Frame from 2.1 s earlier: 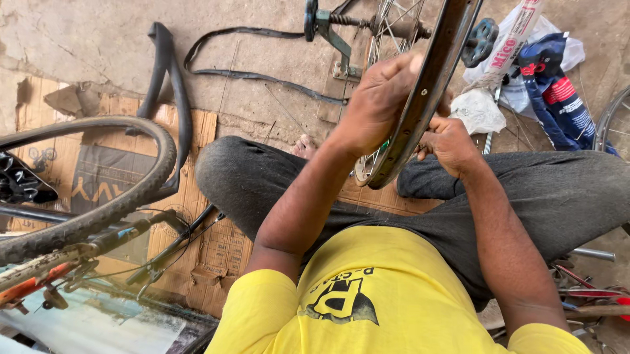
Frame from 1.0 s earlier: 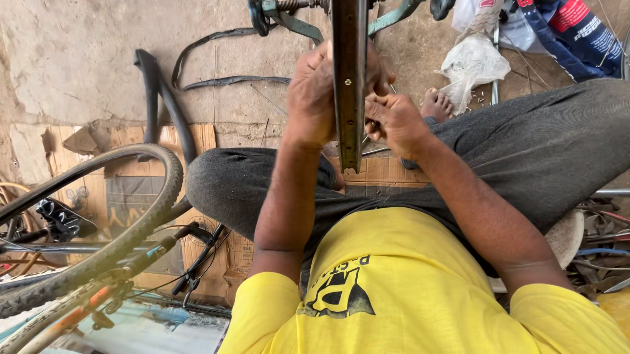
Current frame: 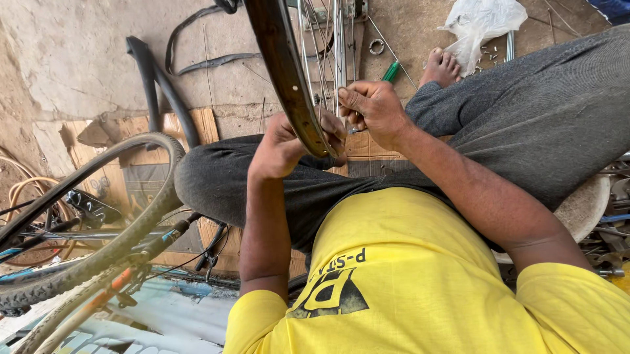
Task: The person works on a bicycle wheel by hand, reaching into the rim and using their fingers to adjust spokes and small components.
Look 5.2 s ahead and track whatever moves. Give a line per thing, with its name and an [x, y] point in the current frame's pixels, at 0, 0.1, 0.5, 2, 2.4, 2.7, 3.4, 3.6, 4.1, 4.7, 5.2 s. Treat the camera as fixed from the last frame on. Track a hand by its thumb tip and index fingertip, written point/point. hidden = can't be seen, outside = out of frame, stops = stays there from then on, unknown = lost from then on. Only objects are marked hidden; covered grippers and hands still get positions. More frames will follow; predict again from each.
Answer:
bicycle wheel with rusty rim: [303, 59] [299, 59] [293, 54] [314, 68] [292, 69] [291, 61] [284, 68] [277, 68] [270, 77] [281, 87] [283, 77]
left hand: [323, 135]/[331, 131] [318, 137]/[329, 136] [294, 137]/[317, 140] [304, 108]/[326, 92] [274, 90]/[309, 70] [281, 76]/[313, 76] [295, 94]/[308, 101] [286, 92]/[303, 99] [275, 92]/[303, 94] [280, 98]/[310, 90] [290, 95]/[311, 98]
right hand: [341, 94]/[342, 106] [343, 94]/[342, 111] [341, 93]/[338, 113] [332, 69]/[333, 82] [357, 82]/[345, 81] [363, 110]/[349, 100] [277, 125]/[277, 124] [278, 124]/[284, 120] [287, 128]/[284, 128] [277, 119]/[290, 121] [301, 116]/[300, 127]

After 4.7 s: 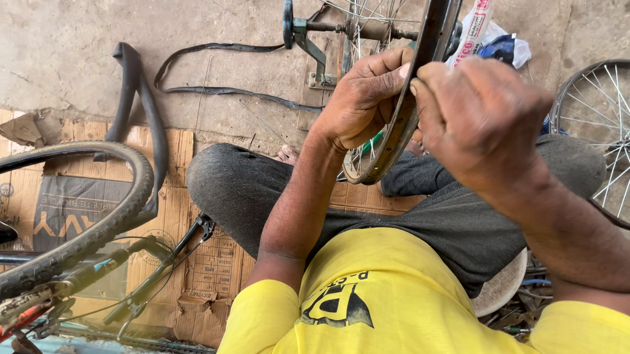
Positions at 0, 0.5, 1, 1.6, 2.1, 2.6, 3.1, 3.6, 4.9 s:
bicycle wheel with rusty rim: [404, 59] [406, 53] [405, 53] [403, 52] [401, 56] [406, 49] [412, 42] [407, 57] [347, 76]
left hand: [402, 67]/[426, 69] [407, 69]/[421, 77] [405, 67]/[421, 73] [396, 69]/[422, 64] [400, 88]/[425, 90] [407, 90]/[420, 110] [407, 103]/[430, 113] [409, 102]/[432, 120] [333, 105]/[331, 108]
right hand: [410, 76]/[426, 78] [430, 79]/[435, 84] [415, 80]/[423, 80] [411, 86]/[421, 87] [413, 102]/[430, 111] [411, 117]/[429, 117] [414, 132]/[429, 123] [421, 121]/[423, 133] [378, 105]/[372, 119]

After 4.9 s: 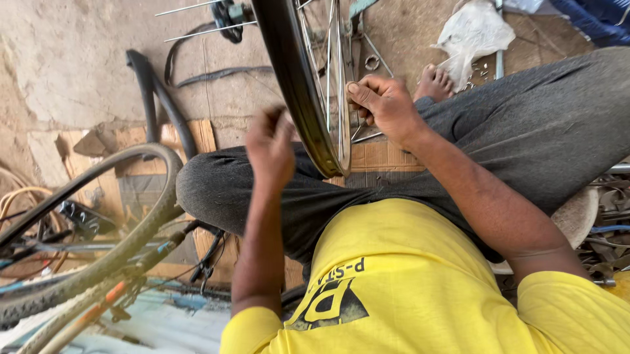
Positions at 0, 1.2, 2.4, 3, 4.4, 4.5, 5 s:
bicycle wheel with rusty rim: [307, 64] [280, 75] [285, 69] [288, 68] [277, 67] [277, 69] [284, 75]
silver wheel spoke: [212, 30] [260, 33] [302, 68] [318, 70] [321, 96] [322, 98] [342, 67]
left hand: [293, 107]/[295, 108] [248, 77]/[246, 91] [288, 99]/[288, 101] [323, 106]/[329, 103] [313, 55]/[319, 57] [310, 57]/[317, 60] [321, 64]/[325, 58]
right hand: [352, 86]/[352, 101] [328, 125]/[337, 125] [314, 133]/[337, 138] [340, 67]/[341, 86] [328, 78]/[332, 86] [325, 79]/[332, 83] [333, 97]/[355, 107]

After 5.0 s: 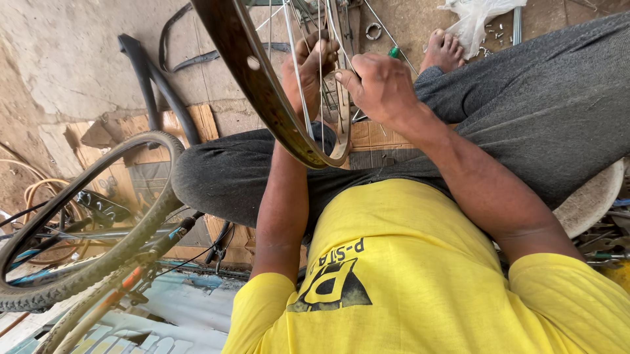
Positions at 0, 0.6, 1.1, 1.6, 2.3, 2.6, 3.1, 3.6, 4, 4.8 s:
bicycle wheel with rusty rim: [281, 59] [282, 64] [287, 66] [277, 62] [319, 18] [302, 24] [305, 24] [235, 68] [228, 84] [232, 93]
silver wheel spoke: [340, 49] [350, 78] [352, 80] [326, 61] hidden hidden hidden hidden hidden hidden
left hand: [319, 44]/[324, 36] [301, 55]/[313, 37] [302, 57]/[319, 47] [303, 62]/[304, 62] [296, 127]/[287, 111] [326, 149]/[329, 132] [266, 85]/[296, 49] [230, 79]/[270, 65] [225, 90]/[266, 86] [235, 92]/[269, 94]
right hand: [335, 79]/[359, 87] [347, 74]/[360, 89] [348, 77]/[364, 94] [322, 81]/[339, 98] [324, 92]/[331, 97] [322, 86]/[325, 96] [387, 57]/[379, 62] [406, 98]/[393, 81] [411, 79]/[407, 67] [224, 135]/[221, 134]

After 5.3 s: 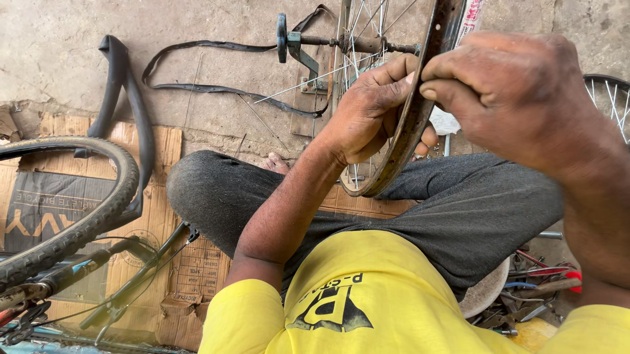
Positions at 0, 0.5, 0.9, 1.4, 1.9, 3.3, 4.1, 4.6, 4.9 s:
small metal spoke nipple: hidden [438, 67] hidden hidden hidden hidden hidden hidden [416, 108]
left hand: [409, 70]/[430, 80] [407, 67]/[434, 72] [409, 69]/[433, 80] [412, 68]/[436, 78] [414, 64]/[434, 73] [411, 69]/[430, 77] [408, 82]/[430, 87] [423, 91]/[436, 106] [423, 105]/[438, 119]
right hand: [421, 91]/[430, 80] [446, 73]/[447, 70] [421, 91]/[431, 81] [422, 87]/[435, 78] [434, 76]/[446, 82] [429, 92]/[441, 103] [418, 109]/[435, 105] [422, 108]/[438, 103] [469, 101]/[471, 97]

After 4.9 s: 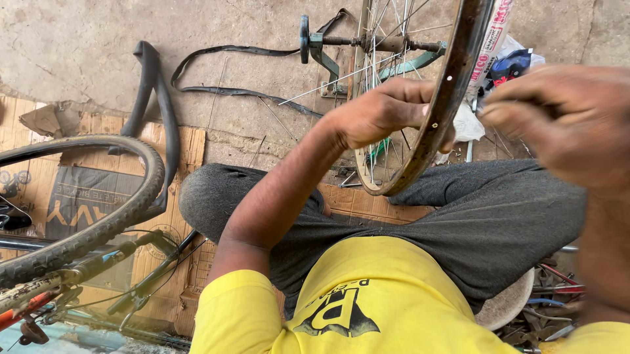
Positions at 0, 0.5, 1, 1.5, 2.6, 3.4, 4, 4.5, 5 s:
bicycle wheel with rusty rim: [418, 69] [415, 77] [409, 77] [409, 66] [361, 91] [403, 80] [399, 86] [390, 92] [357, 97]
silver wheel spoke: [337, 80] [337, 80] [337, 80] [337, 80] hidden [358, 60] [354, 83] [340, 105] [353, 101]
left hand: [444, 114]/[459, 129] [430, 88]/[436, 115] [427, 104]/[443, 111] [448, 110]/[466, 116] [335, 65]/[333, 77] [338, 53]/[331, 66] [324, 79]/[326, 82] [326, 62]/[318, 72] [336, 117]/[335, 116]
right hand: [493, 111]/[495, 107] [429, 135]/[424, 134] [427, 132]/[419, 125] [434, 120]/[425, 114] [378, 127]/[376, 134] [421, 154]/[405, 164] [384, 174]/[385, 170] [379, 180]/[385, 156] [372, 181]/[366, 175]

